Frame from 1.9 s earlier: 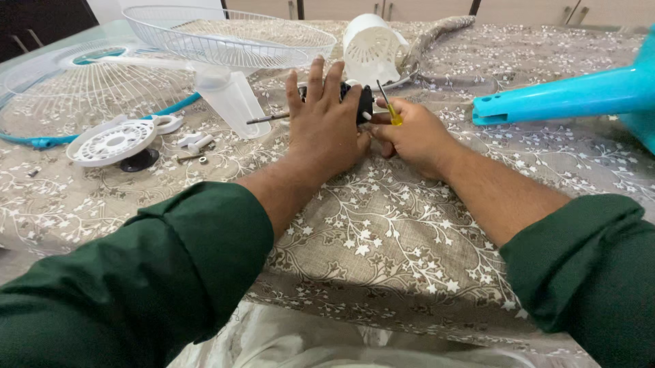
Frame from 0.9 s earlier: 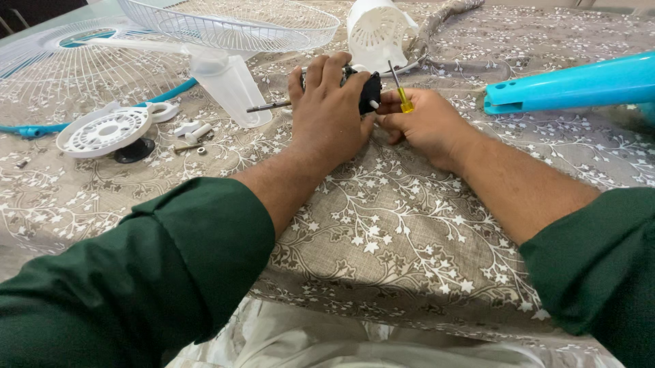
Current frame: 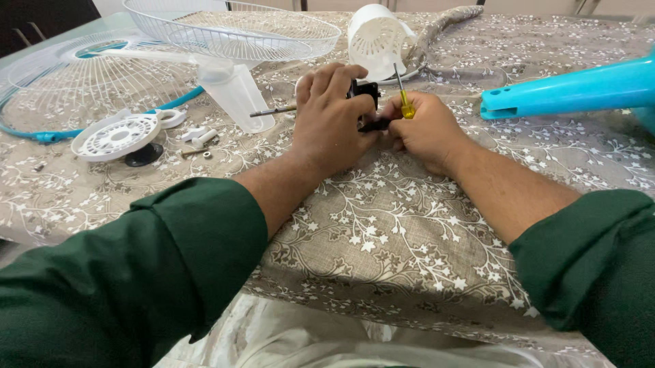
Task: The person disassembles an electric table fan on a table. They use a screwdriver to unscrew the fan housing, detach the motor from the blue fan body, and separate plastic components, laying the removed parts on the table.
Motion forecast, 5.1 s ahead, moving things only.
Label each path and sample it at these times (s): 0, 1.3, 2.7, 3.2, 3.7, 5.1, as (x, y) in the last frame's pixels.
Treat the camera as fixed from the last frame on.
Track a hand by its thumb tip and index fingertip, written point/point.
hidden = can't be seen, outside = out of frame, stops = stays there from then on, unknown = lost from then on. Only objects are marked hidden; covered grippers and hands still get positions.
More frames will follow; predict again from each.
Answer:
grey and black fan motor: (348, 98) (329, 104) (331, 98) (332, 97) (334, 96) (342, 101)
yellow-handled screwdriver: (404, 100) (436, 116) hidden (468, 118) stops
black gearbox cover: (375, 125) (177, 152) (172, 150) stops
white plastic gear shaft: (371, 109) (371, 109) (366, 108) (367, 108) (363, 122) (305, 71)
left hand: (376, 132)/(366, 119) (170, 150)/(161, 139) (335, 124)/(294, 100) (340, 124)/(292, 94) (337, 124)/(291, 89) (292, 73)/(294, 74)
right hand: (387, 129)/(385, 114) (431, 134)/(436, 111) (371, 101)/(368, 120) (365, 119)/(368, 123) (375, 132)/(386, 138) (376, 91)/(377, 84)

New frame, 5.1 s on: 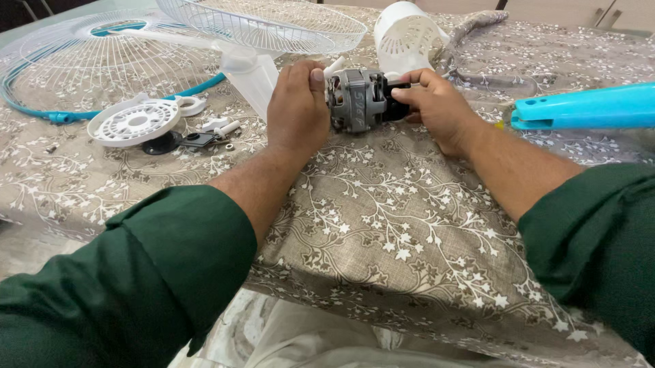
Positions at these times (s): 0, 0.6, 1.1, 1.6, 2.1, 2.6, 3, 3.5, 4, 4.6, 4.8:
grey and black fan motor: (362, 100) (359, 101) (358, 108) (355, 109) (355, 107) (352, 106) (355, 109) (351, 112) (350, 111) (353, 113) (350, 104)
white plastic gear shaft: (333, 67) (327, 72) (328, 73) (322, 74) (322, 74) (320, 72) (304, 70) (244, 128) (222, 151) stops
white plastic neck bracket: hidden hidden hidden hidden hidden (384, 85) (384, 85) (391, 97) (392, 99) (398, 100) (395, 96)
left hand: (318, 68)/(318, 70) (316, 71)/(312, 66) (325, 76)/(324, 71) (344, 91)/(317, 66) (342, 89)/(315, 70) (341, 86)/(315, 67) (321, 71)/(299, 68) (248, 130)/(232, 112) (239, 163)/(217, 136) (292, 121)/(261, 87) (370, 108)/(306, 62)
right hand: (400, 92)/(401, 85) (410, 76)/(409, 83) (402, 85)/(385, 98) (391, 92)/(377, 110) (394, 98)/(377, 96) (394, 110)/(375, 102) (396, 116)/(380, 101) (402, 100)/(392, 117) (402, 99)/(395, 123) (415, 113)/(428, 118) (445, 130)/(474, 129)

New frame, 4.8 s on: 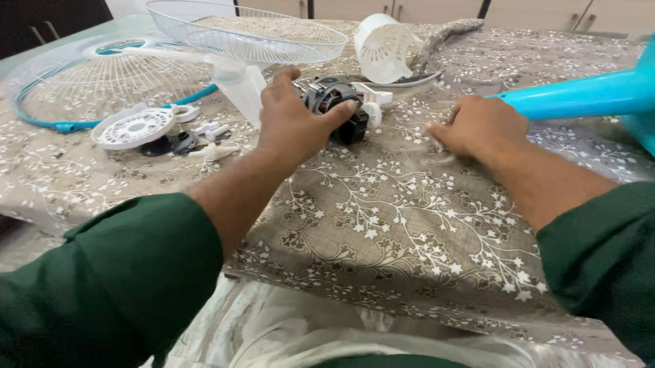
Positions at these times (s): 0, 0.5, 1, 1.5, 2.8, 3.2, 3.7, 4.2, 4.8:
grey and black fan motor: (336, 106) (342, 102) (343, 85) (367, 94) (354, 91) stops
yellow-handled screwdriver: (466, 121) (463, 119) (465, 113) (473, 111) (388, 125) (385, 120) (385, 121) (388, 125) (401, 125)
white plastic neck bracket: (377, 97) (383, 99) (402, 72) (421, 118) (402, 90) stops
left hand: (353, 109)/(294, 69) (374, 130)/(328, 77) (362, 81)/(332, 56) (349, 119)/(361, 58) (353, 114)/(329, 81) (349, 112)/(327, 81) (352, 112)/(328, 82) (350, 115)/(326, 83) (356, 120)/(335, 88)
right hand: (427, 129)/(455, 127) (450, 128)/(459, 116) (459, 118)/(471, 106) (472, 120)/(481, 107) (391, 141)/(396, 128) (397, 134)/(396, 130) (398, 129)/(405, 155) (399, 130)/(392, 145) (397, 135)/(406, 123)

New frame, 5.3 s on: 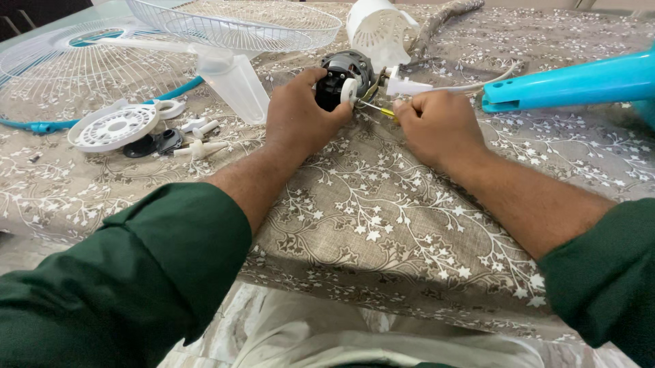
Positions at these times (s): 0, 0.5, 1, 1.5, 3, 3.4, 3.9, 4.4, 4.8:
yellow-handled screwdriver: (386, 111) (397, 113) (387, 111) (391, 110) (387, 113) (399, 105) (388, 96) (396, 96) (395, 95)
right hand: (395, 105)/(407, 129) (382, 112)/(402, 110) (392, 102)/(401, 102) (407, 113)/(405, 87) (394, 109)/(399, 94) (398, 113)/(394, 101) (367, 94)/(367, 112) (369, 105)/(369, 112) (366, 106)/(372, 111)

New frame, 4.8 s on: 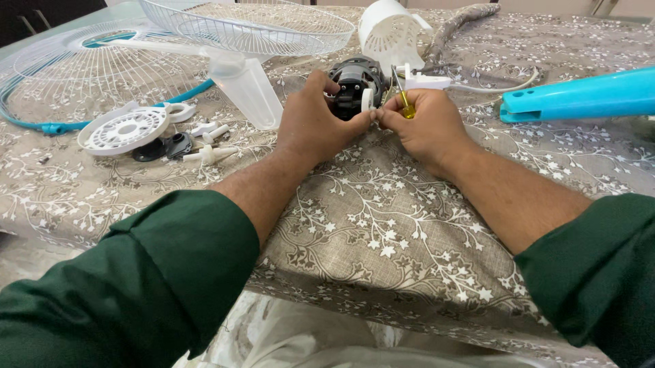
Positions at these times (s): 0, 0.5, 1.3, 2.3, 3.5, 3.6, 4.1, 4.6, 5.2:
yellow-handled screwdriver: (406, 103) (402, 102) (413, 114) (421, 122) (408, 131) (407, 135) (428, 117) stops
white plastic neck bracket: (424, 81) (424, 81) (424, 81) (424, 81) (424, 81) (424, 81) (421, 113) (419, 116) (413, 115)
left hand: (370, 117)/(332, 91) (369, 118)/(333, 90) (369, 127)/(340, 104) (397, 141)/(398, 125) (378, 150)/(369, 147) (378, 150)/(370, 146) (348, 115)/(341, 117) (301, 123)/(289, 107) (357, 119)/(336, 88)
right hand: (377, 114)/(383, 119) (389, 108)/(392, 119) (400, 134)/(406, 130) (397, 137)/(403, 125) (400, 144)/(413, 146) (399, 147)/(414, 148) (408, 128)/(429, 122) (415, 131)/(431, 117) (404, 138)/(427, 112)

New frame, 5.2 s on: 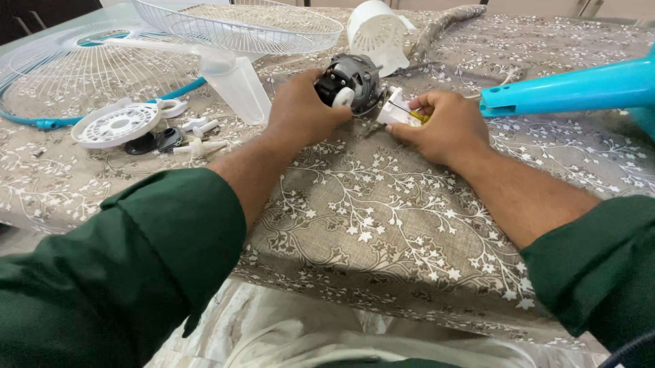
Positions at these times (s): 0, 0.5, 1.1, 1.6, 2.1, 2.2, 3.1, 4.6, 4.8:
grey and black fan motor: (348, 84) (339, 82) (349, 86) (361, 88) (357, 90) (371, 98) (379, 108) (389, 140) (389, 140)
yellow-handled screwdriver: (416, 114) (392, 135) (428, 88) (347, 53) (332, 70) (354, 86) (280, 78) (371, 91) (375, 100)
white plastic neck bracket: (397, 109) (363, 120) (395, 117) (395, 117) (397, 96) (401, 90) hidden hidden hidden
left hand: (345, 114)/(325, 84) (320, 108)/(297, 59) (356, 96)/(335, 70) (345, 69)/(340, 73) (375, 101)/(339, 118) (398, 117)/(369, 133) (287, 68)/(301, 86) (369, 79)/(364, 91) (372, 86)/(370, 97)
right hand: (391, 133)/(413, 108) (362, 153)/(394, 122) (420, 101)/(425, 95) (381, 80)/(391, 83) (393, 109)/(398, 86) (401, 103)/(407, 86) (383, 128)/(387, 97) (373, 107)/(390, 96) (367, 119)/(391, 97)

